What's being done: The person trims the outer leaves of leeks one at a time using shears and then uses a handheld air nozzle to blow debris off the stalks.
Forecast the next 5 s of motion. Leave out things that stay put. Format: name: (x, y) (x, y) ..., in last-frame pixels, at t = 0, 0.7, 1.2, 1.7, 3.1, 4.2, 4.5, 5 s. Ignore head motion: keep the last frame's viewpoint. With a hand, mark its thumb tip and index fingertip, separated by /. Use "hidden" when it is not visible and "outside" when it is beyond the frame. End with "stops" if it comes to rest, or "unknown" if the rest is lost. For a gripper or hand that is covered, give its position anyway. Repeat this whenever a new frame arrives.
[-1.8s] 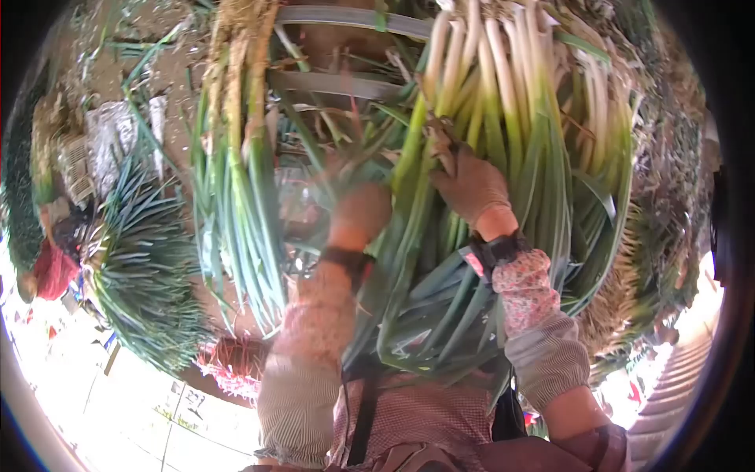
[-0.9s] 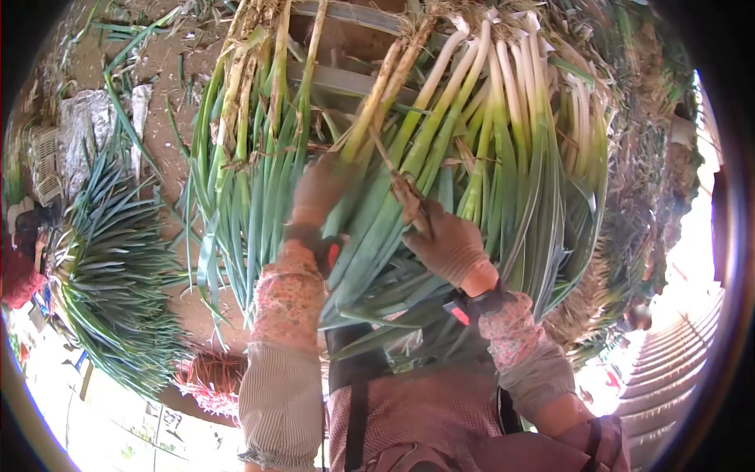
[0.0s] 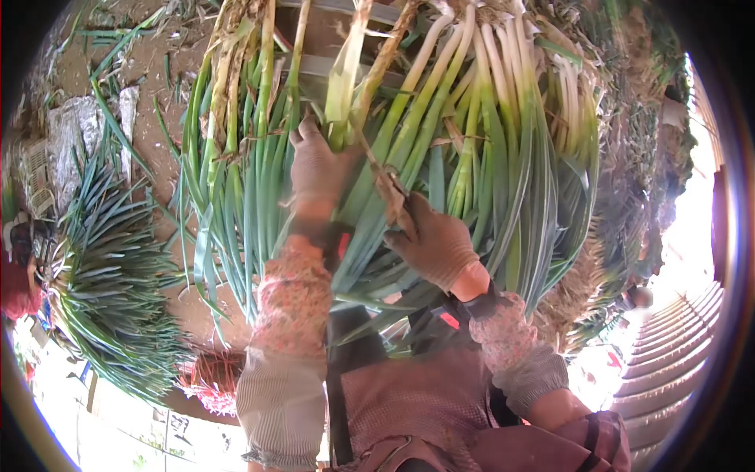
handheld air nozzle: (390, 192) (377, 82) (368, 78) (417, 78) (401, 179) (421, 67) (434, 135) (405, 119)
medium leek: (335, 136) (326, 131) (334, 119) (375, 123) (445, 130) stops
thick leek: (354, 136) (359, 124) (359, 124) (359, 124) (333, 126) (356, 115) (355, 108) (346, 136)
left hand: (352, 142)/(316, 124) (333, 151)/(305, 137) (324, 149)/(318, 134) (359, 169)/(349, 140) (336, 130)/(318, 125) (364, 129)/(337, 115) (371, 118)/(342, 100) (361, 151)/(335, 131)
right hand: (391, 236)/(408, 204) (380, 111)/(402, 101) (380, 114)/(397, 104) (412, 105)/(424, 98) (414, 212)/(425, 188) (420, 96)/(438, 93) (433, 171)/(443, 152) (415, 151)/(427, 134)

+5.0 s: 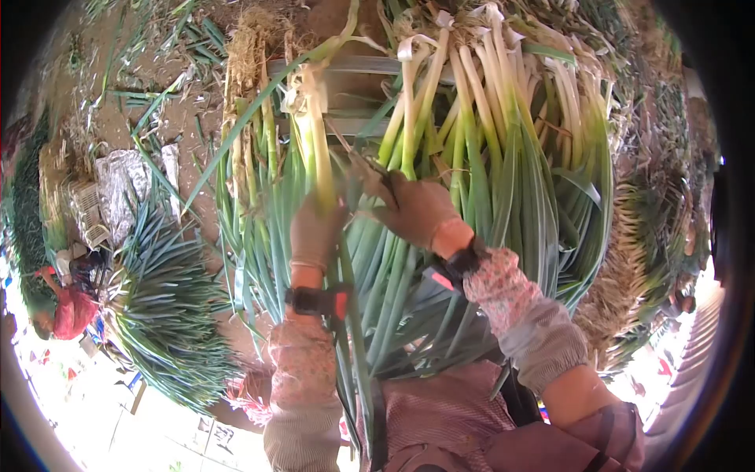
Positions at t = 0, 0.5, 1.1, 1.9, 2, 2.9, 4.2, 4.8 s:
handheld air nozzle: (370, 177) (341, 146) (325, 131) (444, 152) (431, 149) (428, 106) (459, 101) (460, 93)
thick leek: (326, 198) (326, 230) (318, 241) (402, 166) (403, 172) (391, 197) (410, 172) (407, 183)
left hand: (340, 208)/(322, 191) (333, 233)/(338, 224) (326, 243)/(330, 229) (410, 172)/(397, 152) (415, 180)/(392, 158) (397, 211)/(380, 185) (429, 182)/(410, 153) (420, 210)/(414, 168)
right hand: (379, 205)/(395, 186) (347, 172)/(367, 157) (332, 146)/(348, 145) (437, 189)/(456, 169) (431, 179)/(450, 165) (433, 132)/(448, 125) (452, 131)/(473, 125) (462, 114)/(481, 108)

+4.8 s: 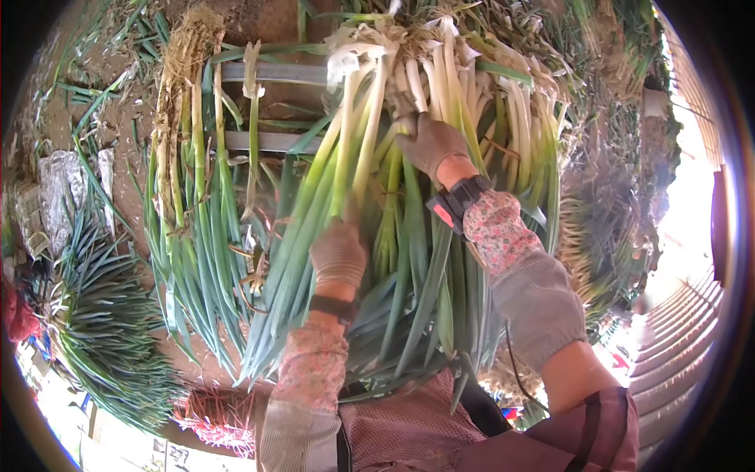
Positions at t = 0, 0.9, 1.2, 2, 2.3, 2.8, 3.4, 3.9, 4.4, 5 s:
handheld air nozzle: (403, 111) (293, 216) (286, 212) (276, 223) (266, 174) (262, 142) (276, 188) (298, 209) (299, 211) (264, 244)
thin leek: (223, 159) (218, 173) (229, 167) (240, 191) (241, 197) (254, 211) (259, 236) (235, 221) (238, 241) (215, 358)
left hand: (351, 236)/(346, 191) (236, 198)/(225, 189) (238, 187)/(220, 180) (254, 209)/(245, 201) (260, 223)/(250, 212) (272, 240)/(265, 234) (261, 255)/(253, 248) (241, 226)/(227, 217) (251, 248)/(243, 244) (231, 357)/(230, 347)
right hand: (403, 135)/(424, 128) (300, 239)/(316, 218) (294, 240)/(310, 217) (287, 249)/(302, 225) (274, 196)/(295, 177) (269, 165)/(292, 147) (282, 217)/(304, 198) (298, 242)/(319, 218) (295, 244)/(316, 220) (264, 282)/(277, 270)

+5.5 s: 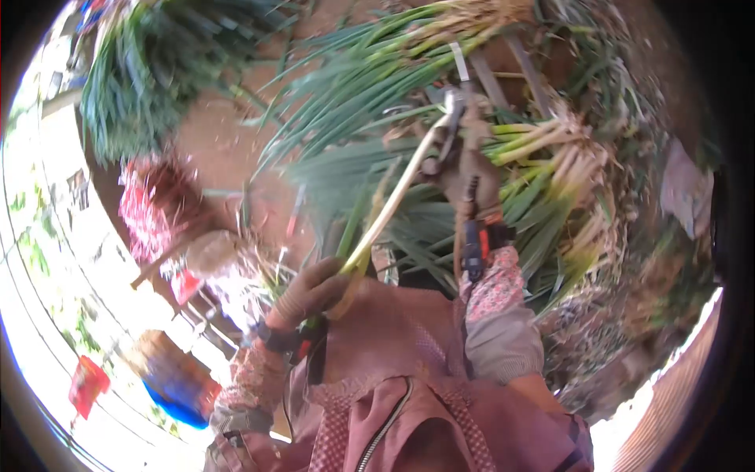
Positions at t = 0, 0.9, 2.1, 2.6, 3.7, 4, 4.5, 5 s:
handheld air nozzle: (472, 120) hidden (477, 100) (478, 114) (482, 128) (494, 126) (527, 101) (499, 143)
thin leek: (354, 260) (235, 360) hidden hidden hidden hidden hidden hidden
bunch of unpeeled leeks: (366, 77) (366, 77) (366, 77) (427, 76) (427, 56) stops
medium leek: hidden hidden hidden hidden (481, 92) (485, 101) (470, 105) (485, 112)
left hand: (346, 277)/(353, 269) (236, 372)/(229, 365) (400, 61)/(393, 24) (438, 108)/(428, 92) (468, 100)/(465, 90) (469, 112)/(463, 109) (451, 119)/(451, 106) (471, 122)/(476, 118)
right hand: (474, 147)/(438, 127) (389, 68)/(393, 65) (461, 108)/(459, 113) (462, 115)/(457, 118) (469, 134)/(477, 143) (486, 134)/(493, 146) (517, 106)/(521, 119) (488, 152)/(497, 161)

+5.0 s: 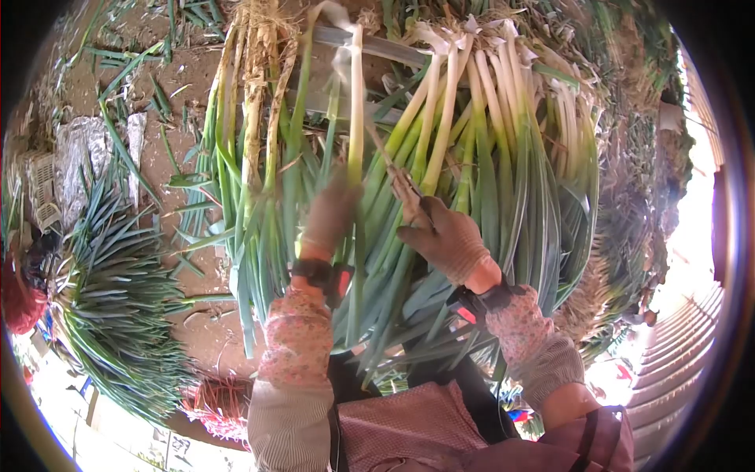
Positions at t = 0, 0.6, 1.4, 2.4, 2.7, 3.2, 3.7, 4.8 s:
handheld air nozzle: (405, 194) (391, 105) (363, 224) (354, 208) (348, 149) (349, 117) (407, 208) (458, 133)
medium leek: (354, 183) (388, 180) (360, 182) (360, 182) (360, 182) hidden hidden hidden
slender leek: (269, 186) (269, 186) (301, 188) (305, 181) (299, 180) (293, 196) (373, 204) (370, 170)
left hand: (357, 192)/(357, 179) (390, 202)/(373, 177) (312, 197)/(298, 194) (319, 198)/(307, 181) (315, 203)/(308, 189) (312, 210)/(313, 196) (354, 205)/(352, 194) (396, 181)/(387, 178)
right hand: (403, 228)/(422, 213) (386, 134)/(407, 130) (361, 266)/(379, 238) (362, 242)/(383, 222) (349, 176)/(373, 164) (344, 143)/(370, 142) (408, 243)/(424, 223) (452, 161)/(468, 156)

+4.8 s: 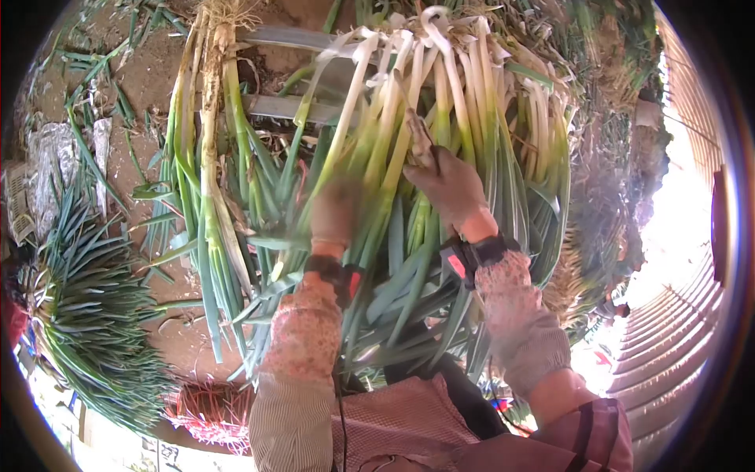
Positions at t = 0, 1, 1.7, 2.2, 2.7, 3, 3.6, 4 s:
handheld air nozzle: (420, 139) (322, 202) (319, 233) (315, 214) (306, 202) (279, 104) (283, 113) (275, 123)
slender leek: (324, 183) (297, 190) (297, 190) (297, 190) (297, 190) hidden hidden hidden
thick leek: (210, 206) (243, 176) (245, 195) (251, 192) (261, 186) (252, 181) (249, 174) (255, 230)
left hand: (356, 188)/(347, 185) (263, 173)/(239, 174) (263, 201)/(244, 179) (255, 199)/(252, 193) (251, 208)/(249, 199) (246, 194)/(233, 190) (259, 181)/(240, 175) (265, 247)/(255, 231)
right hand: (413, 170)/(430, 162) (326, 246)/(341, 219) (325, 279)/(344, 251) (318, 248)/(337, 223) (311, 239)/(332, 215) (282, 128)/(306, 121) (283, 137)/(309, 128) (277, 148)/(304, 140)

